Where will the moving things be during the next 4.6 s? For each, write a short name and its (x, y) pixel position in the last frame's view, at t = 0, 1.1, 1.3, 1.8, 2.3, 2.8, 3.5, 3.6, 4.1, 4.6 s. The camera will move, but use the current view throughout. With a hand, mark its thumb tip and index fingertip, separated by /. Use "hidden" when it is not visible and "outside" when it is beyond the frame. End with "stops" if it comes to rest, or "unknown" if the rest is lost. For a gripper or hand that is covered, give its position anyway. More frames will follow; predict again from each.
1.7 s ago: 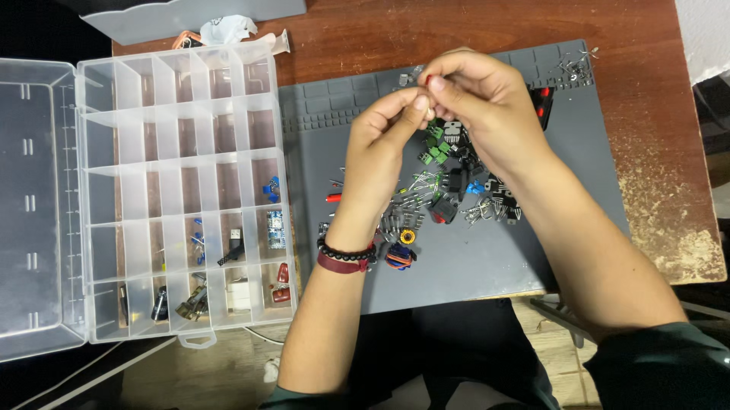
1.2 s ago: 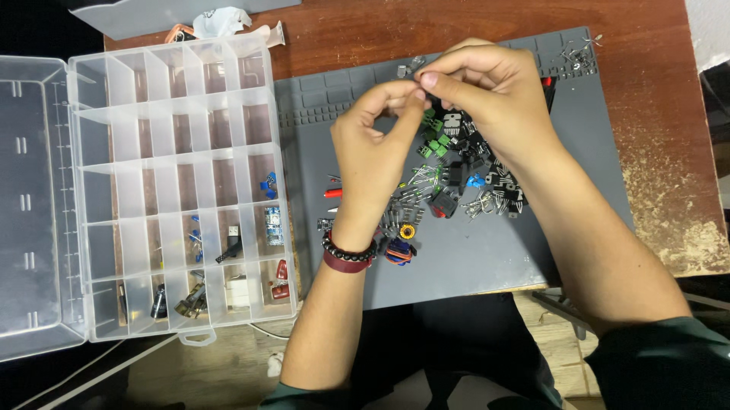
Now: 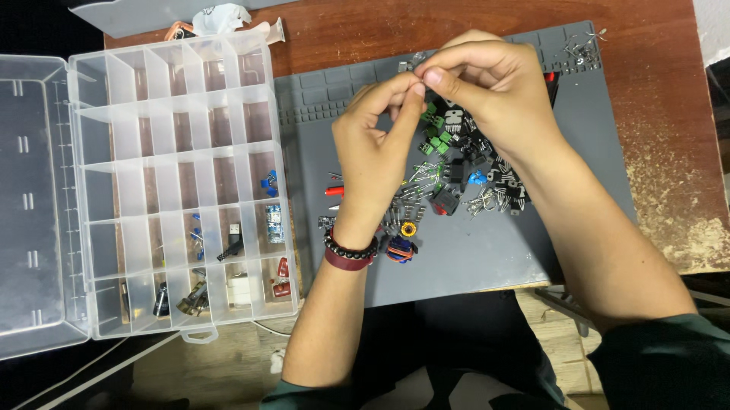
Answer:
small red LED: (419, 75) (440, 61) (443, 56) (425, 75) (416, 69) (427, 74) (404, 68) (403, 70) (284, 232) (104, 238)
left hand: (420, 87)/(428, 83) (430, 92)/(435, 83) (428, 87)/(432, 72) (427, 91)/(424, 84) (414, 83)/(416, 78) (429, 90)/(427, 84) (406, 87)/(404, 71) (411, 87)/(408, 72) (286, 257)/(287, 241) (108, 242)/(104, 280)
right hand: (423, 75)/(421, 69) (443, 56)/(434, 59) (447, 50)/(437, 51) (425, 70)/(433, 77) (448, 46)/(422, 55) (428, 67)/(430, 65) (437, 56)/(425, 44) (456, 32)/(436, 28) (450, 34)/(445, 19) (448, 36)/(444, 22)

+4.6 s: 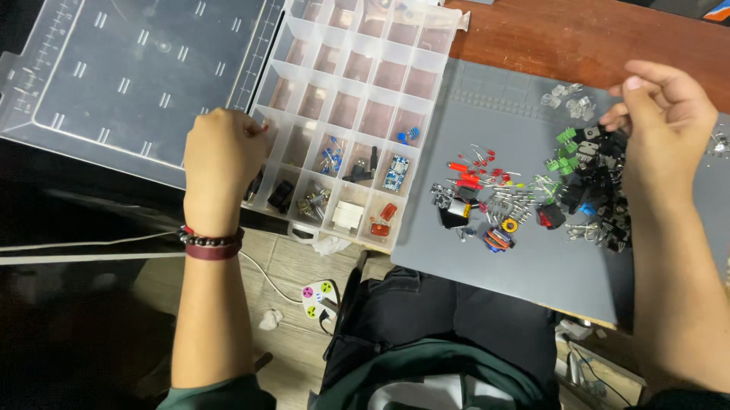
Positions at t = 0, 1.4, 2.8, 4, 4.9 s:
left hand: (263, 131)/(250, 159) (415, 118)/(418, 108) (607, 103)/(610, 95) (607, 93)/(618, 91) (602, 91)/(607, 86)
right hand: (631, 78)/(630, 66) (521, 152)/(519, 147) (619, 87)/(620, 81) (629, 85)/(619, 94) (606, 96)/(617, 84)

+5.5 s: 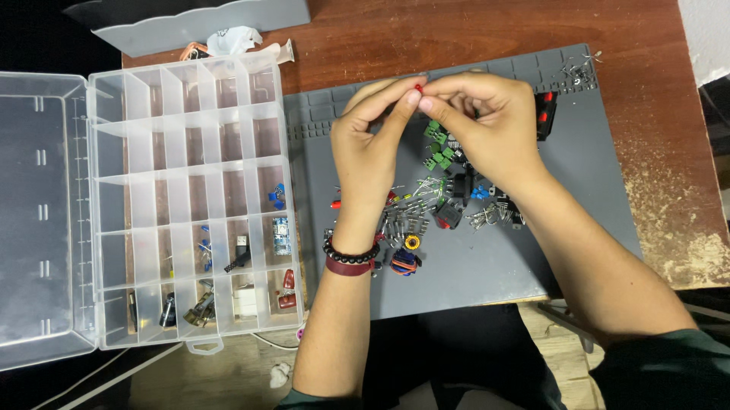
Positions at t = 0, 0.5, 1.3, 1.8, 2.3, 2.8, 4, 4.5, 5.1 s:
small red LED: (419, 89) (402, 80) (408, 83) (389, 79) (427, 86) (434, 89) (431, 88) (422, 86) (428, 88)
left hand: (416, 94)/(422, 79) (401, 86)/(404, 76) (414, 94)/(412, 83) (395, 86)/(395, 79) (426, 101)/(418, 81) (431, 105)/(430, 97) (416, 95)/(418, 97) (406, 89)/(415, 87) (415, 93)/(421, 85)
right hand: (419, 98)/(419, 92) (405, 109)/(424, 74) (418, 98)/(420, 96) (424, 92)/(417, 84) (426, 89)/(425, 75) (433, 84)/(436, 84) (427, 92)/(429, 85) (429, 89)/(421, 82) (430, 86)/(428, 80)

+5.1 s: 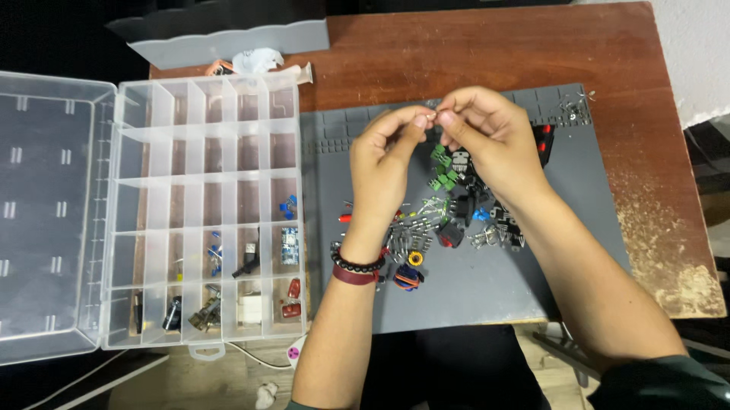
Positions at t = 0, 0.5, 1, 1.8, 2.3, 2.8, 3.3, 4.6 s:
small red LED: (438, 115) (449, 102) (444, 113) (443, 108) (345, 153) (117, 252) (143, 260) (143, 260)
left hand: (426, 118)/(433, 112) (429, 118)/(427, 91) (432, 122)/(438, 118) (429, 115)/(426, 112) (328, 185)/(323, 175) (109, 267)/(95, 268) (118, 256)/(108, 257) (381, 133)/(385, 128)
right hand: (440, 113)/(438, 108) (452, 100)/(451, 97) (442, 108)/(441, 109) (452, 98)/(446, 108) (459, 94)/(452, 104) (449, 103)/(446, 113) (435, 123)/(437, 126) (403, 206)/(402, 207)

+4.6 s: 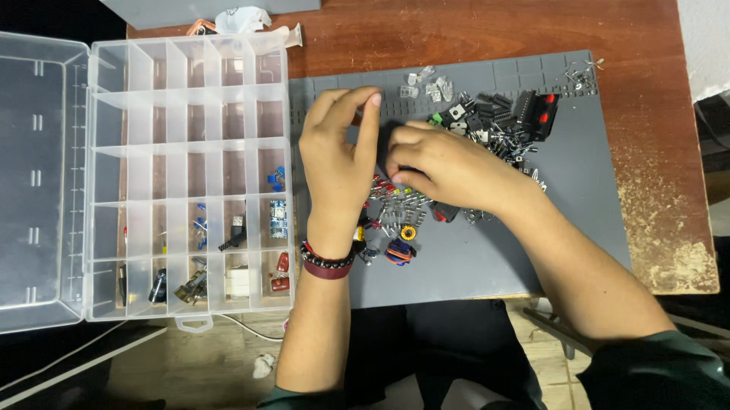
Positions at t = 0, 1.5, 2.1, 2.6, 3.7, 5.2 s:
left hand: (373, 96)/(377, 90) (393, 98)/(391, 91) (402, 98)/(400, 93) (396, 98)/(398, 101) (409, 105)/(400, 88) (403, 99)/(403, 94)
right hand: (396, 178)/(396, 179) (418, 105)/(413, 86) (419, 100)/(415, 97) (411, 104)/(410, 96) (410, 106)/(404, 102) (405, 104)/(398, 111)

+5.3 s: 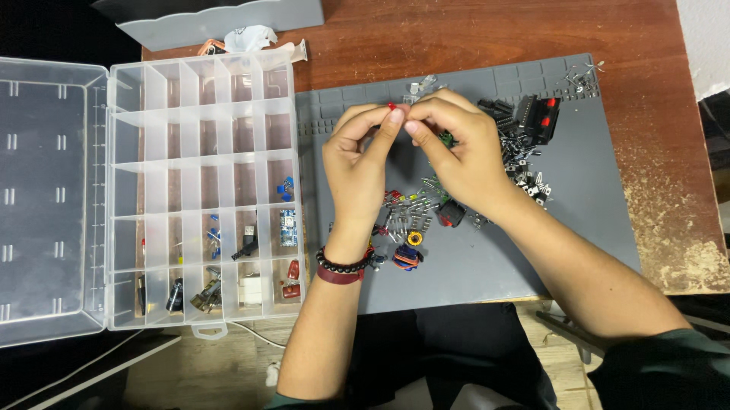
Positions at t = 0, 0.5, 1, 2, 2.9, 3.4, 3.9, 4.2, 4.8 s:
small red LED: (392, 107) (385, 106) (403, 105) (422, 109) (421, 108) (425, 101) (419, 109) stops
left hand: (403, 113)/(405, 107) (390, 110)/(395, 112) (405, 116)/(411, 115) (412, 124)/(416, 120) (402, 118)/(410, 117) (405, 117)/(406, 119) (410, 118)/(409, 116) stops
right hand: (408, 116)/(401, 125) (432, 96)/(420, 109) (418, 115)/(410, 105) (425, 103)/(421, 100) (427, 100)/(430, 109) (442, 84)/(423, 92) (424, 102)/(422, 104) (422, 102)/(421, 111) (422, 107)/(422, 113)

